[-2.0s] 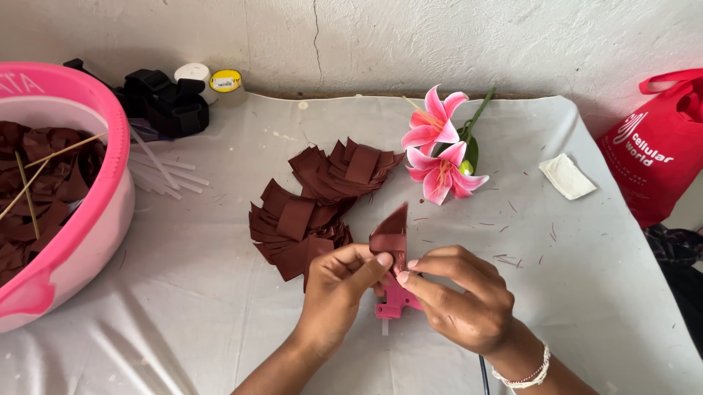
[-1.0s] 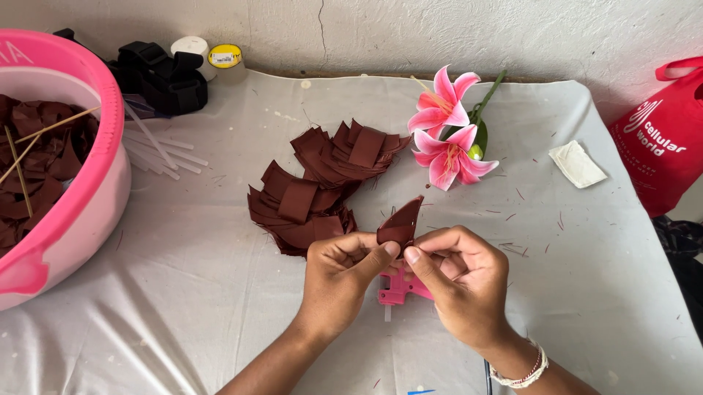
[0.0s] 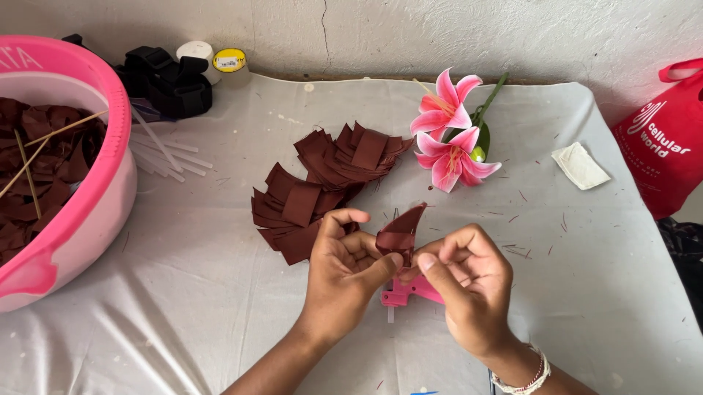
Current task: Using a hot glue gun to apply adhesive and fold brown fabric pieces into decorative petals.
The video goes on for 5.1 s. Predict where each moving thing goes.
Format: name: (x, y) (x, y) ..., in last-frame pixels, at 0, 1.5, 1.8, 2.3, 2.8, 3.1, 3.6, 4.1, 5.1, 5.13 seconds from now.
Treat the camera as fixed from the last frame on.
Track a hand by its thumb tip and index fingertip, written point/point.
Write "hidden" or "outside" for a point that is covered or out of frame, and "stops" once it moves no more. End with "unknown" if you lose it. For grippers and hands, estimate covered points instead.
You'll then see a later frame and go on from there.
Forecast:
folded brown fabric petal: (400, 236) (401, 287) (401, 299) (402, 292) (401, 287) (402, 261) (393, 257) (401, 246) (415, 225) (414, 226)
left hand: (399, 256)/(368, 223) (413, 268)/(413, 280) (412, 278)/(412, 298) (411, 268)/(419, 276) (407, 265)/(398, 245) (417, 278)/(397, 225) (397, 270)/(393, 230) (400, 260)/(390, 213) (393, 249)/(395, 246) (389, 247)/(393, 245)
right hand: (425, 259)/(443, 263) (420, 268)/(414, 266) (415, 283)/(417, 282) (416, 276)/(423, 265) (413, 277)/(405, 249) (418, 266)/(432, 248) (413, 253)/(413, 262) (417, 250)/(417, 260) (474, 211)/(434, 228) (469, 210)/(438, 229)

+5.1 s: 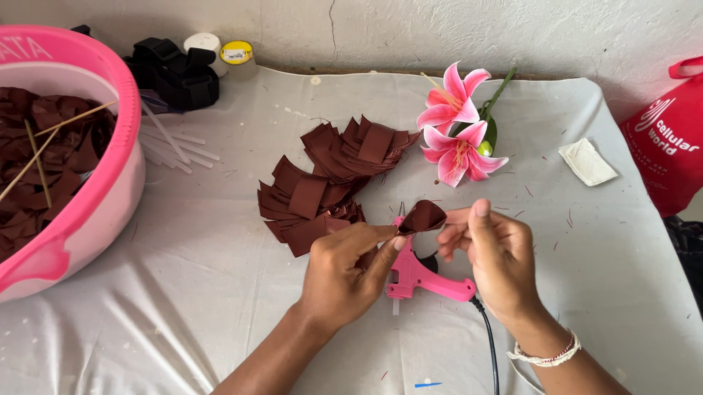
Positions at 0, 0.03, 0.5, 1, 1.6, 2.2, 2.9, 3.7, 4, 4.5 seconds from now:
folded brown fabric petal: (422, 218) (421, 218) outside hidden hidden hidden hidden hidden hidden hidden
brown fabric strip: (337, 226) (337, 226) (337, 226) (337, 226) (354, 239) (428, 222) (368, 202) (381, 208) (383, 206) (377, 203)
pink hot glue gun: (413, 274) (413, 274) (413, 274) (413, 274) (419, 255) (511, 206) (485, 237) (445, 243) (434, 252) (440, 246)
left hand: (399, 241)/(402, 239) (396, 239)/(400, 237) outside/(12, 175) (365, 311)/(351, 270) (329, 174)/(331, 190) (391, 249)/(400, 245) (364, 201)/(370, 197) (368, 207)/(379, 210) (368, 207)/(378, 208) (365, 204)/(373, 202)
right hand: (480, 205)/(440, 223) (475, 205)/(443, 223) (438, 243)/(450, 257) (462, 231)/(497, 260) (434, 279)/(428, 248) (444, 230)/(460, 206) (453, 258)/(452, 261) (427, 251)/(466, 268) (418, 257)/(449, 274) (423, 253)/(457, 273)

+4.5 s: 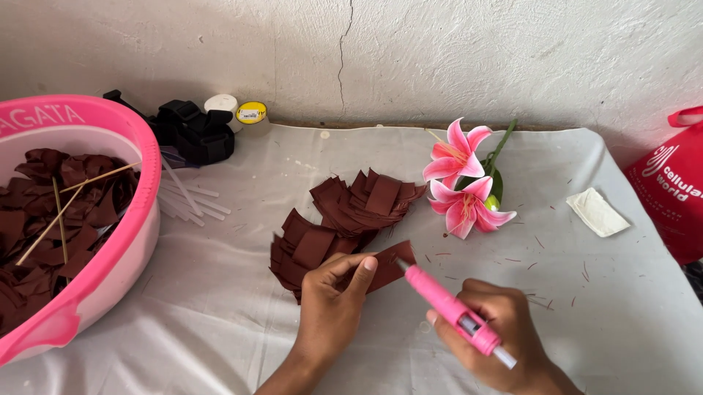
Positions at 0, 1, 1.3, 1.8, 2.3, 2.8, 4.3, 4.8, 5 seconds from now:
brown fabric strip: (384, 267) (372, 264) (413, 300) (406, 313) (406, 319) (405, 326) (422, 300) (422, 282) (420, 281)
pink hot glue gun: (450, 308) (432, 334) (431, 358) stops
left hand: (372, 261)/(380, 258) (359, 252)/(371, 255) (398, 281)/(402, 292) (414, 296)/(416, 303) (422, 307)/(423, 317) (431, 319)/(429, 327) (417, 300)/(418, 320) (415, 299)/(418, 310) (415, 301)/(417, 309)
right hand: (433, 314)/(470, 337) (458, 353)/(465, 349) (453, 299)/(435, 286) (431, 331)/(425, 309) (425, 342)/(430, 316) (420, 355)/(426, 320) (450, 301)/(433, 294) (434, 320)/(434, 331) (434, 321)/(435, 330)

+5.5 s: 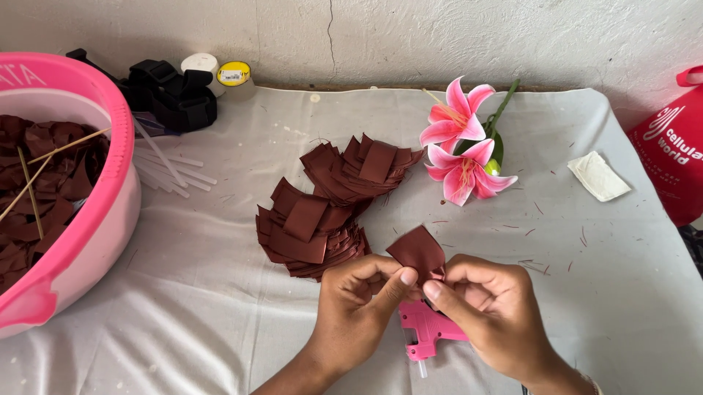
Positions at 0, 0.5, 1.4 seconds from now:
right hand: (429, 288)/(436, 305) (426, 286)/(425, 289) (437, 277)/(431, 312)

